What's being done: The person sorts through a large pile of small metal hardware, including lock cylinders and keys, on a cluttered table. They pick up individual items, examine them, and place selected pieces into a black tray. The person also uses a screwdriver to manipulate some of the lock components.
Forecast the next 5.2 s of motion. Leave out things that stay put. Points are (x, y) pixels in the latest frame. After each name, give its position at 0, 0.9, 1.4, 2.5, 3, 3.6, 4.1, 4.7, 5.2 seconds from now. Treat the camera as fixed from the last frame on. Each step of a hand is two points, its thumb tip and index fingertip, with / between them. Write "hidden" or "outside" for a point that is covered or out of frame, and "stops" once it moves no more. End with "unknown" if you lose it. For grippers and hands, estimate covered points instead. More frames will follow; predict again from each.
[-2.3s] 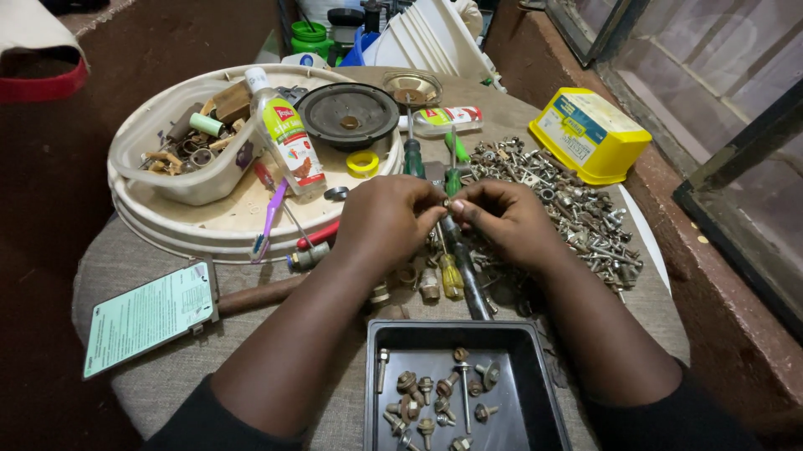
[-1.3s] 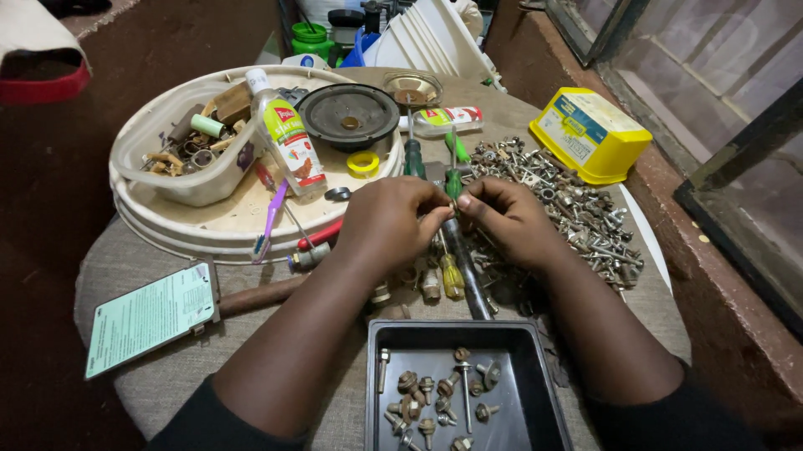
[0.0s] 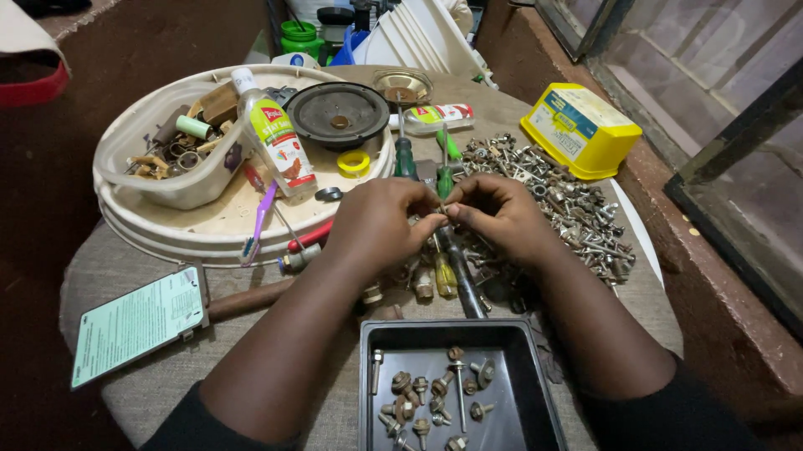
small metal bolt: (442, 209) (430, 208) (427, 217) stops
left hand: (436, 219)/(438, 207) (422, 217)/(433, 203) (419, 226)/(422, 212) stops
right hand: (450, 210)/(448, 204) (496, 178)/(497, 170) (482, 233)/(479, 206) (523, 168)/(521, 154) (509, 187)/(506, 170) (493, 206)/(490, 197) (506, 184)/(500, 178) (483, 221)/(471, 213) (476, 229)/(466, 209)

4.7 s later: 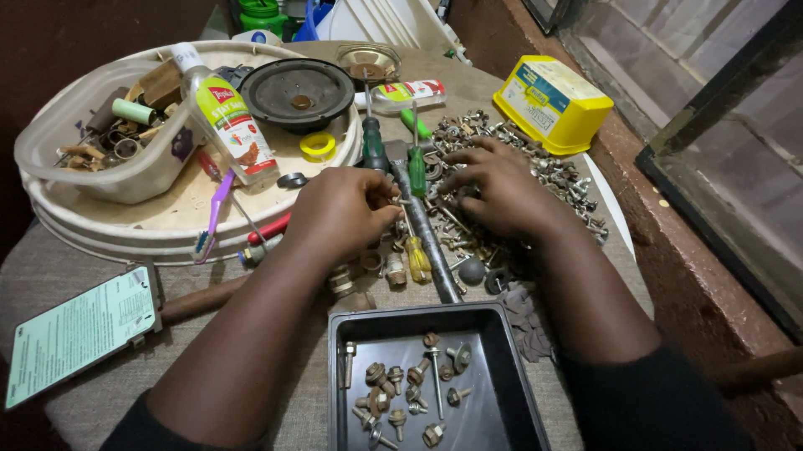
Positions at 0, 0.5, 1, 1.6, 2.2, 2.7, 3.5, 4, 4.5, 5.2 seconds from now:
small metal bolt: (400, 202) (400, 200) (401, 195) (410, 194) (418, 196) (401, 174) (412, 176) hidden hidden hidden
left hand: (392, 213)/(393, 198) (391, 211)/(393, 197) (397, 206)/(396, 192) (406, 207)/(408, 182) (415, 205)/(423, 187) (401, 182)/(403, 165) (408, 185)/(413, 165) outside outside outside/(330, 45)
right hand: (458, 201)/(446, 194) (451, 210)/(441, 190) (427, 208)/(430, 184) (419, 199)/(423, 198) (430, 190)/(425, 198) (519, 202)/(522, 194) (417, 158)/(409, 166) (492, 82)/(486, 94) (558, 95)/(550, 97) outside

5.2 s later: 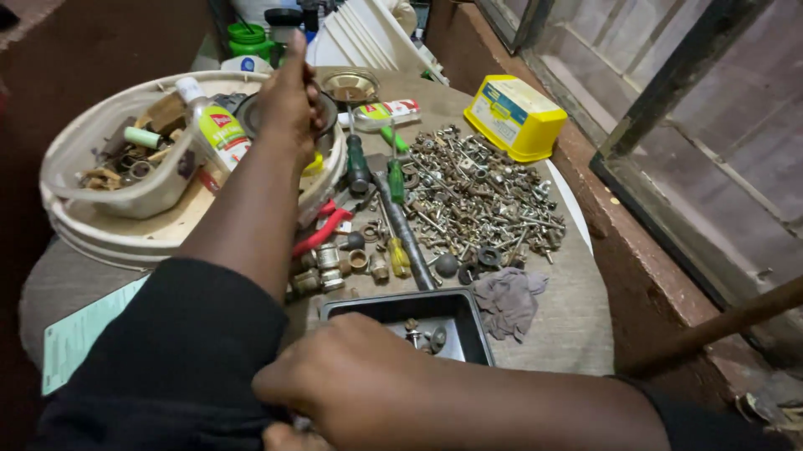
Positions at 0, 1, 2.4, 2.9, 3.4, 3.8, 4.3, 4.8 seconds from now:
left hand: (299, 34)/(309, 75) (389, 202)/(390, 173) (388, 206)/(385, 194) (384, 210)/(383, 197) stops
right hand: (272, 431)/(302, 406) (396, 185)/(396, 170) (454, 151)/(457, 152) (469, 171)/(462, 159) (508, 139)/(506, 144) (473, 163)/(478, 163) (460, 190)/(465, 183) (486, 163)/(485, 153)

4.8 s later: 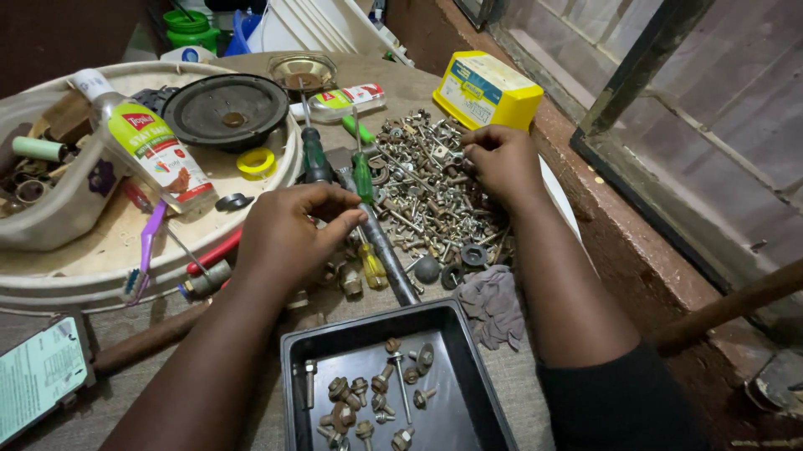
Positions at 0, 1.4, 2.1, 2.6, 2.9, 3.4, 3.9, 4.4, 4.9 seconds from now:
screwdriver with translucent green handle: (361, 170) (361, 170) (361, 170) (361, 170) (361, 170) (361, 170) (361, 170) (378, 175) (385, 177)
long metal bolt: hidden hidden hidden hidden (423, 179) (394, 212) (394, 212) hidden hidden
right hand: (465, 150)/(463, 139) (465, 173)/(457, 156) (428, 187)/(421, 162) (413, 220)/(412, 207) (427, 192)/(417, 176) (419, 184)/(411, 166) (420, 170)/(408, 157) (428, 204)/(396, 184) (392, 352)/(375, 333)

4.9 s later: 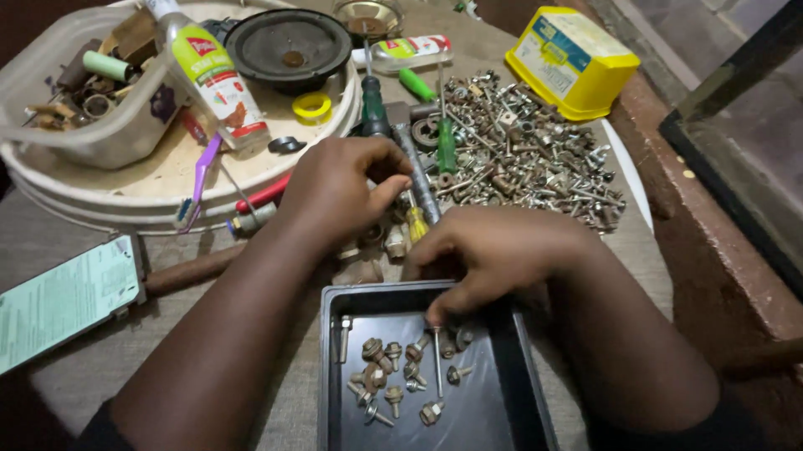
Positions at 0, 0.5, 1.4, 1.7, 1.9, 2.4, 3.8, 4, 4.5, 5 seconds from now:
black plastic tray: (430, 371) (434, 378) (449, 338) (445, 337) (444, 336) (440, 348) (438, 356) (442, 360) (452, 280) (485, 115)
left hand: (406, 184)/(406, 174) (409, 174)/(410, 157) (407, 171)/(408, 161) (407, 173)/(408, 160) (399, 164)/(400, 152) (396, 163)/(398, 152) (398, 166)/(399, 157) (400, 167)/(401, 158) (380, 142)/(381, 133) (346, 129)/(348, 127)
right hand: (431, 325)/(415, 302) (429, 305)/(416, 301) (449, 250)/(435, 244) (447, 251)/(445, 249) (446, 249)/(446, 247) (440, 263)/(433, 262) (437, 265)/(422, 264) (437, 268)/(429, 266) (468, 205)/(456, 198) (536, 108)/(548, 107)

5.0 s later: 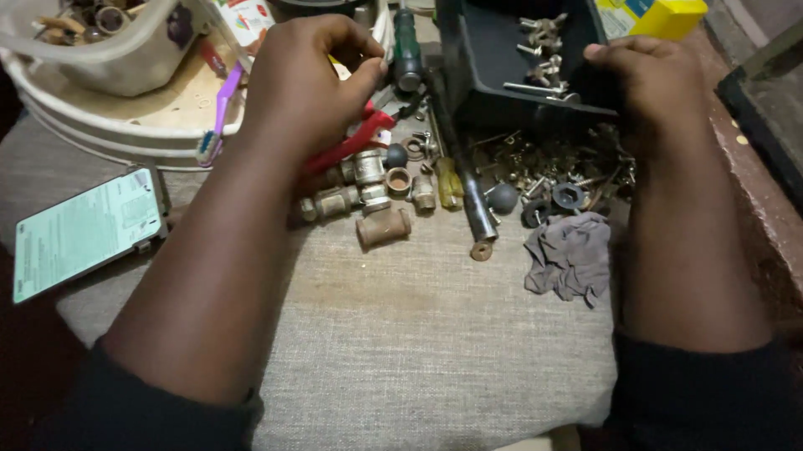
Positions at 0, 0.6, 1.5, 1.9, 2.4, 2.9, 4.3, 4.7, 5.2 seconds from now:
black plastic tray: (529, 56) (476, 246) (407, 313) stops
small metal bolt: hidden hidden hidden (446, 121) (465, 114) (466, 100) (461, 95) (460, 84) (458, 84)
rusty washer: (482, 251) hidden hidden (478, 90) (472, 106) (475, 93) (469, 93) (478, 81) (470, 79)
left hand: (378, 62)/(380, 61) (348, 7)/outside (402, 65)/(405, 58) (446, 135)/(448, 97) (467, 130)/(468, 95) (461, 115)/(459, 85) (457, 105)/(463, 81) (454, 94)/(462, 69) (455, 96)/(458, 70)
right hand: (585, 53)/(598, 52) (512, 161)/(509, 156) (496, 244)/(467, 248) (477, 103)/(479, 83) (471, 107)/(469, 83) (484, 101)/(486, 68) (483, 107)/(485, 80) (480, 98)/(479, 62) (474, 99)/(478, 60)

